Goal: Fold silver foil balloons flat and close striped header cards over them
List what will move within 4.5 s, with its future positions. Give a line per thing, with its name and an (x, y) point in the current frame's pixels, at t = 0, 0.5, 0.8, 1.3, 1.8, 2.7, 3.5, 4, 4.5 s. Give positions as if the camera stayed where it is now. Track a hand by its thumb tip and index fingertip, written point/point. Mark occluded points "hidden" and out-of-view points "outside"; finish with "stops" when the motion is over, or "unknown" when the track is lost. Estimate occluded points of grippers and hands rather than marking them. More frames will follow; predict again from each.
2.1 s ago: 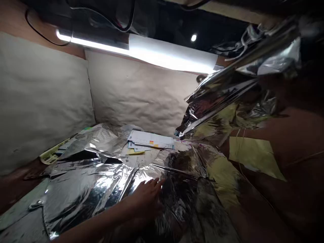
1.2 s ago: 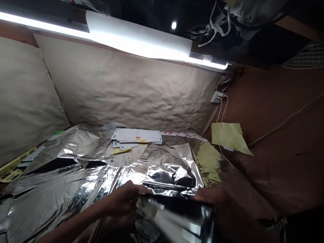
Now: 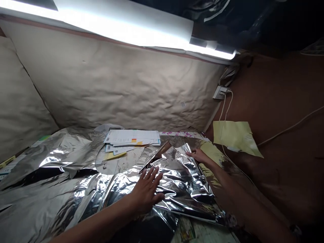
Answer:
silver foil balloon: (180, 181) (180, 178) (166, 145) (157, 198) (153, 183) (154, 193) (155, 179) stops
left hand: (164, 195)/(164, 173) (163, 192)/(162, 168) (150, 136)/(141, 114) (135, 216)/(140, 216) (135, 193)/(137, 182) outside/(143, 202) (135, 180)/(137, 173) (147, 177)/(147, 159) (157, 187)/(157, 168)
right hand: (186, 152)/(190, 152) (177, 151)/(179, 152) (177, 135)/(181, 135) (172, 210)/(165, 207) (167, 191)/(165, 172) (178, 210)/(170, 210) (173, 176)/(176, 177) (173, 175)/(179, 176) (158, 183)/(157, 167)

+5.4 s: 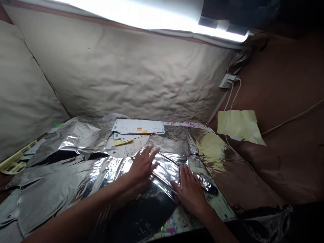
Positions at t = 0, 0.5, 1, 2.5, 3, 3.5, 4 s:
silver foil balloon: (170, 173) (162, 199) (167, 183) (172, 181) (168, 178) (169, 186) (165, 185)
left hand: (157, 162)/(159, 149) (161, 203)/(172, 183) (149, 212)/(155, 196) (157, 192)/(162, 184) (156, 184)/(155, 165) (151, 194)/(152, 200) (158, 191)/(158, 165)
right hand: (172, 179)/(179, 164) (184, 235)/(165, 204) (176, 192)/(173, 193) (180, 188)/(178, 185) (178, 186)/(182, 168) (177, 197)/(176, 198) (174, 189)/(180, 168)

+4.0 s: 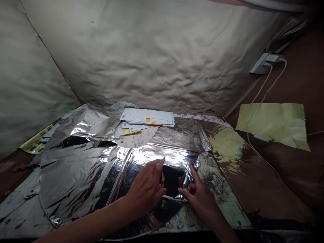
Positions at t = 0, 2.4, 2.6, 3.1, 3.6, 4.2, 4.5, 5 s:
silver foil balloon: (173, 182) (229, 183) (211, 165) (194, 164) (182, 163) (190, 158) (187, 154) hidden
striped header card: hidden (172, 164) (177, 179) (175, 180) (163, 168) (160, 154) stops
left hand: (165, 188)/(167, 161) (167, 178)/(170, 177) (166, 192)/(172, 161) (170, 202)/(172, 161) (168, 191)/(175, 155) (160, 168)/(174, 143) (163, 168)/(171, 141) (164, 166)/(170, 139)
right hand: (182, 187)/(190, 165) (227, 182)/(226, 180) (213, 167)/(214, 165) (195, 163)/(192, 164) (185, 164)/(182, 166) (188, 159)/(180, 151) (187, 153)/(186, 155) (173, 156)/(167, 152)

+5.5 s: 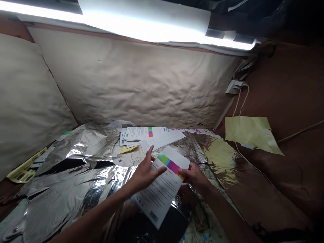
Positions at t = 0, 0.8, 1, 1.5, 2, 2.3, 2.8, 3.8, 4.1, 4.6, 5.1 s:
striped header card: (161, 186) (161, 215) (160, 217) (158, 219) (154, 221) (157, 217) (160, 213) (161, 220) stops
left hand: (167, 170)/(155, 148) (153, 177)/(158, 176) (154, 180)/(158, 182) (156, 185)/(163, 183) (152, 183)/(161, 172) (155, 178)/(159, 171) (161, 183)/(164, 168) (161, 189)/(162, 171) (162, 189)/(163, 166) (161, 194)/(165, 167) (162, 191)/(164, 177)
right hand: (177, 171)/(175, 166) (171, 176)/(169, 175) (171, 179)/(168, 181) (166, 199)/(164, 197) (163, 205)/(160, 193) (166, 195)/(162, 183) (169, 192)/(162, 190) (168, 206)/(161, 196) (173, 189)/(168, 185) (176, 195)/(165, 187) (172, 194)/(168, 198)

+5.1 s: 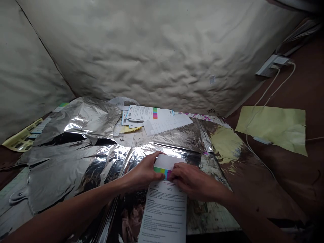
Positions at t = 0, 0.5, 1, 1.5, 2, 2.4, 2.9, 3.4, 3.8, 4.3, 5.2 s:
striped header card: (164, 204) (163, 208) (163, 212) (167, 211) (175, 201) (165, 182) (147, 174) (151, 166) (147, 150) (84, 105) (70, 112)
white gridded label sheet: (169, 124) (169, 124) (169, 124) (169, 124) (169, 124) (169, 124) (169, 124) (169, 124) (169, 124) (169, 124) (146, 105)
left hand: (166, 178)/(169, 164) (159, 170)/(163, 165) (159, 176)/(168, 178) (157, 178)/(160, 172) (172, 187)/(170, 178) (160, 174)/(160, 162) (158, 154)/(154, 143) (159, 153)/(159, 143) (141, 144)/(143, 139) (99, 99)/(96, 94) (143, 104)/(141, 102)
right hand: (175, 181)/(171, 184) (169, 181)/(168, 183) (171, 182)/(169, 186) (168, 180)/(169, 173) (176, 175)/(172, 175) (169, 164)/(166, 161) (166, 155)/(160, 153) (171, 142)/(169, 150) (176, 143)/(168, 146) (179, 139)/(177, 133) (176, 149)/(171, 146)

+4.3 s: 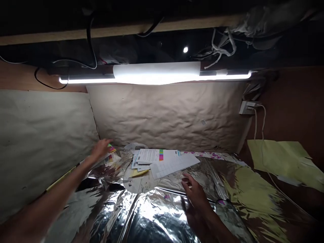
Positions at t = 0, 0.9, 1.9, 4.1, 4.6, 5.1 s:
striped header card: (107, 153) (148, 157) stops
white gridded label sheet: (175, 165) (153, 148) (119, 165) stops
silver foil balloon: (127, 213) (127, 213) outside hidden hidden (146, 238)
left hand: (118, 147)/(117, 144) (150, 148)/(149, 146) (74, 184)/(70, 183) unknown
right hand: (183, 181)/(182, 175) (182, 194)/(178, 190) (175, 194)/(175, 190) (168, 156)/(164, 166) (181, 187)/(176, 185) (195, 177)/(198, 180)

